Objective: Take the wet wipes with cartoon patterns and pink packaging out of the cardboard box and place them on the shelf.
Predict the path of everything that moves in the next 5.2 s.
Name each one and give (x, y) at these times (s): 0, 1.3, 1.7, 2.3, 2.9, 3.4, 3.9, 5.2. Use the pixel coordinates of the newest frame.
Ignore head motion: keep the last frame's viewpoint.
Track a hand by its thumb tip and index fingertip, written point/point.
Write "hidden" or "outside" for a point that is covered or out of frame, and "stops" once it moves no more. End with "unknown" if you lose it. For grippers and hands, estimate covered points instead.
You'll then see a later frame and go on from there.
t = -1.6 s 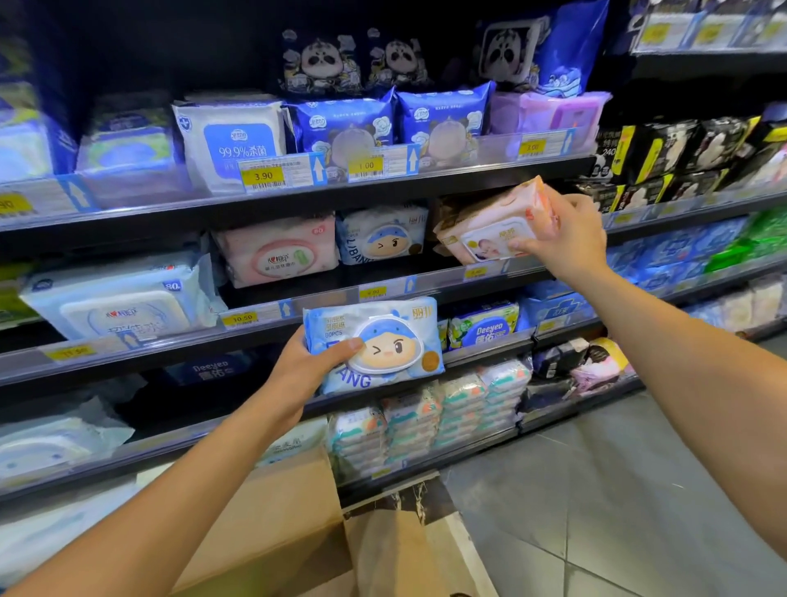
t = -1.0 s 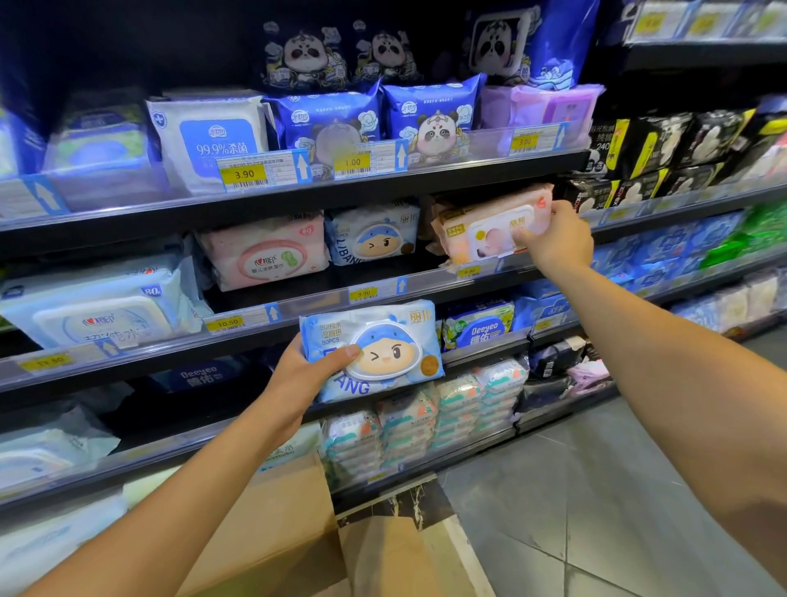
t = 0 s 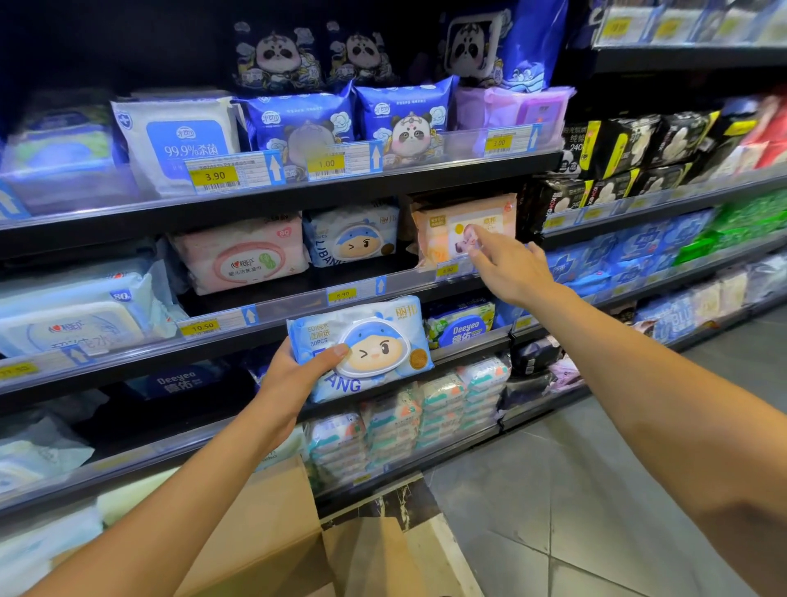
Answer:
peach-pink wet wipes pack: (466, 231) (466, 237) (465, 238) (471, 236) (492, 235) stops
blue cartoon-face wet wipes pack: (360, 348) (362, 355) (362, 358) (345, 362) (346, 345) (373, 317) (385, 272) (380, 255)
left hand: (350, 356)/(336, 329) (356, 366)/(338, 342) (354, 368)/(337, 341) (332, 374)/(317, 346) (328, 357)/(310, 331) (339, 329)/(307, 308) (348, 294)/(309, 280) (320, 290)/(327, 278)
right hand: (474, 246)/(468, 240) (477, 241)/(507, 237) (466, 248)/(506, 221) (417, 280)/(438, 246) (431, 275)/(436, 284) (402, 343)/(402, 328) (404, 290)/(419, 269) (392, 261)/(415, 249)

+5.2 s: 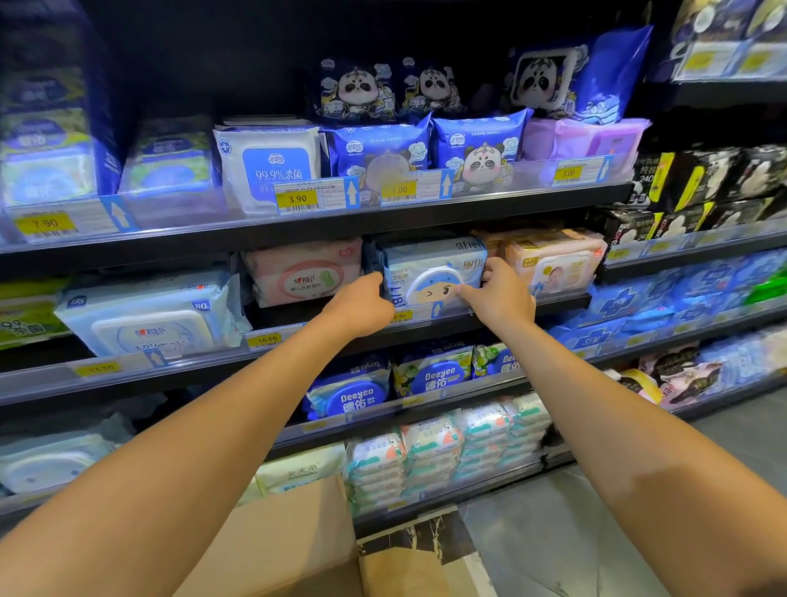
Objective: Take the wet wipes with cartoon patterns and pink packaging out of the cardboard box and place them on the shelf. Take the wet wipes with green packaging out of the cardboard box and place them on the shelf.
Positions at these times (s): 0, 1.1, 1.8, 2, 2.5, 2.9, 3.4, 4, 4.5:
left hand: (380, 311)/(385, 298) (318, 458)/(307, 372) outside outside outside outside outside outside outside
right hand: (450, 285)/(473, 275) (382, 423)/(415, 354) outside/(274, 569) outside outside outside outside outside outside

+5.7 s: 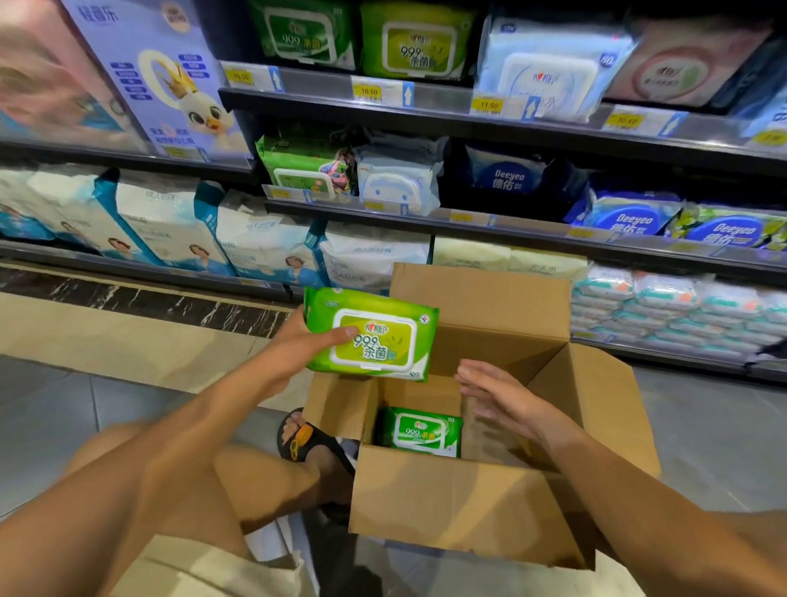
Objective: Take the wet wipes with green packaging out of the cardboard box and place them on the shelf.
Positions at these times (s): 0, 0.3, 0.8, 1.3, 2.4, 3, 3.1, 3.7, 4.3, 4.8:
lime-green wet wipes pack: (371, 335) (360, 316) (353, 320) (352, 313) (332, 274) (272, 226) (260, 227) (235, 233) (236, 225) (240, 222)
dark green wet wipes pack: (421, 433) (421, 433) (420, 435) (422, 430) (453, 339) (445, 235) (438, 224) (351, 107) (269, 7) (311, 20)
left hand: (360, 335)/(341, 310) (351, 316)/(336, 295) (353, 316)/(334, 299) (350, 310)/(336, 293) (321, 265)/(301, 252) (252, 219)/(229, 209) (242, 219)/(221, 210) (216, 222)/(186, 217) (219, 218)/(192, 212) (225, 212)/(192, 204)
right hand: (455, 371)/(454, 365) (437, 413)/(455, 405) (426, 430)/(458, 435) (427, 432)/(432, 435) (467, 334)/(474, 334) (465, 229)/(473, 233) (461, 218)/(470, 223) (372, 110)/(394, 94) (315, 52)/outside (337, 53)/(371, 1)

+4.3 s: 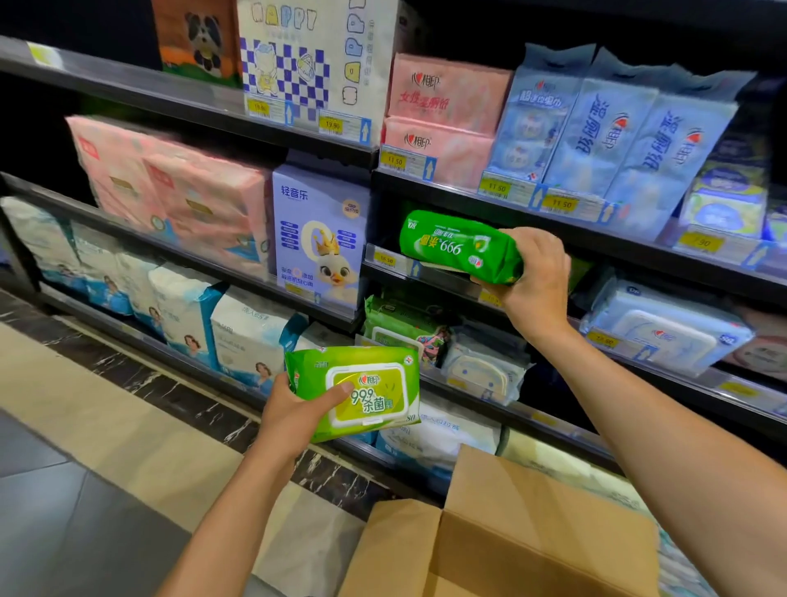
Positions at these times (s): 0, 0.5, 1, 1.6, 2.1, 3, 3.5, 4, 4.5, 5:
lime-green wet wipes pack: (355, 391) (360, 390) (366, 388) (377, 389) (376, 383) (428, 375) (504, 373) (556, 287) (556, 281) (549, 286)
dark green wet wipes pack: (460, 246) (476, 252) (475, 256) (477, 259) (443, 251) (436, 247) stops
left hand: (349, 386)/(320, 369) (356, 382)/(323, 363) (361, 380)/(329, 362) (371, 383)/(341, 365) (369, 378)/(342, 359) (422, 374)/(394, 353) (499, 366)/(447, 342) (546, 278)/(488, 258) (502, 271)/(501, 256) (484, 288)/(492, 262)
right hand: (476, 276)/(499, 239) (484, 273)/(519, 245) (483, 273)/(511, 266) (500, 269)/(524, 292) (472, 258)/(488, 280) (530, 342)/(527, 334) (569, 376)/(553, 362) (602, 309)/(587, 295) (592, 307)/(591, 291) (584, 326)/(585, 300)

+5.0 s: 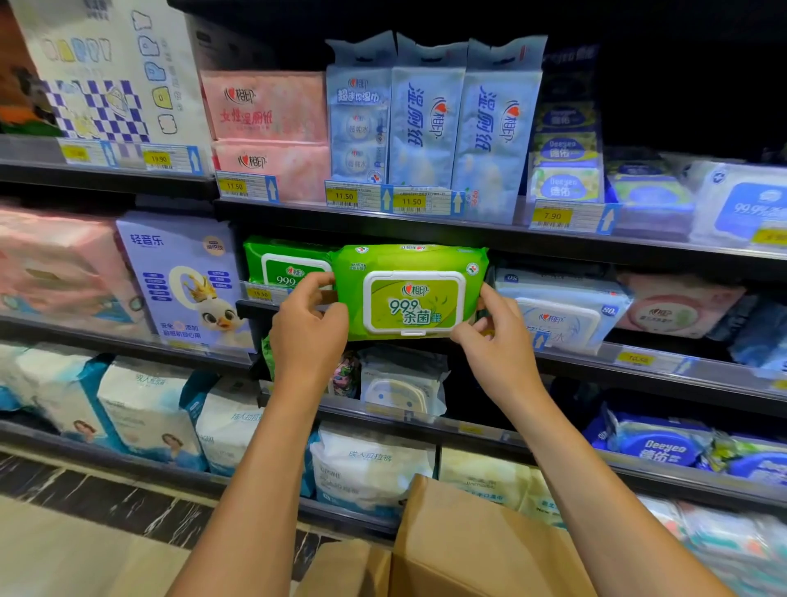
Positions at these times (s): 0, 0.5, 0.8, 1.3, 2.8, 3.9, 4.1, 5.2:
lime-green wet wipes pack: (409, 292) (403, 301) (409, 283) (411, 271) (425, 290) stops
left hand: (337, 308)/(345, 277) (322, 326)/(329, 289) (333, 330)/(341, 284) (353, 339)/(342, 279) (389, 330)/(383, 281) (315, 293)/(316, 288) (330, 301)/(328, 298) (260, 287)/(249, 266)
right hand: (456, 327)/(452, 298) (450, 343)/(451, 303) (458, 347)/(463, 289) (436, 354)/(457, 297) (452, 345)/(482, 290) (397, 329)/(419, 307) (389, 322)/(414, 309) (310, 291)/(359, 270)

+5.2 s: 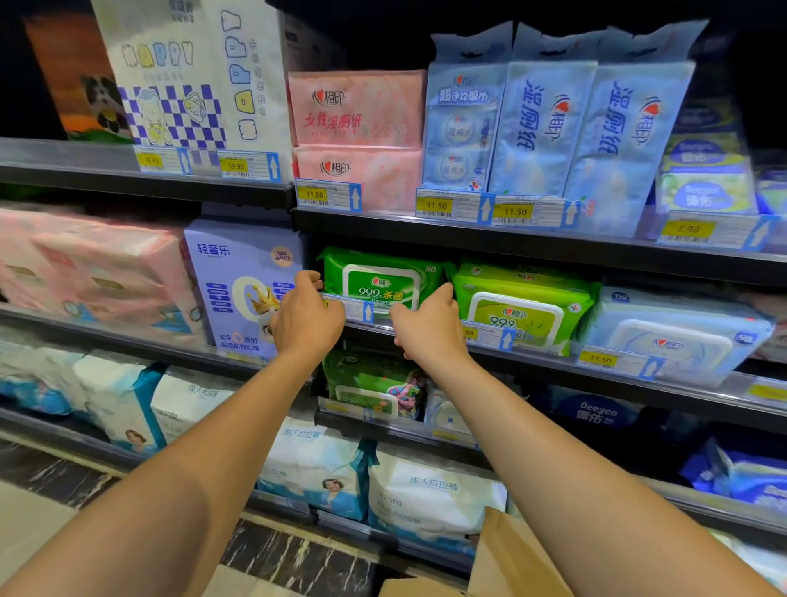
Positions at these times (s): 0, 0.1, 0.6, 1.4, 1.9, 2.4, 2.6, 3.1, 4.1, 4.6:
lime-green wet wipes pack: (519, 309) (519, 309) (519, 309) (505, 305) (486, 305) stops
pale blue wet wipes pack with white lid: (673, 338) (673, 338) (673, 338) (673, 338) (673, 338) (673, 330) (673, 331) (656, 332) stops
left hand: (333, 302)/(320, 278) (335, 301)/(329, 280) (358, 297)/(335, 281) (373, 297)/(345, 287) (544, 388)/(538, 343) (614, 359)/(607, 324) (603, 366)/(593, 317) (605, 372)/(602, 322) outside outside
right hand: (392, 307)/(437, 284) (387, 304)/(431, 286) (487, 338)/(513, 308) (528, 329)/(545, 330) (715, 402)/(739, 370) (705, 380)/(731, 352) (704, 378)/(723, 350) (690, 388)/(696, 346) outside outside

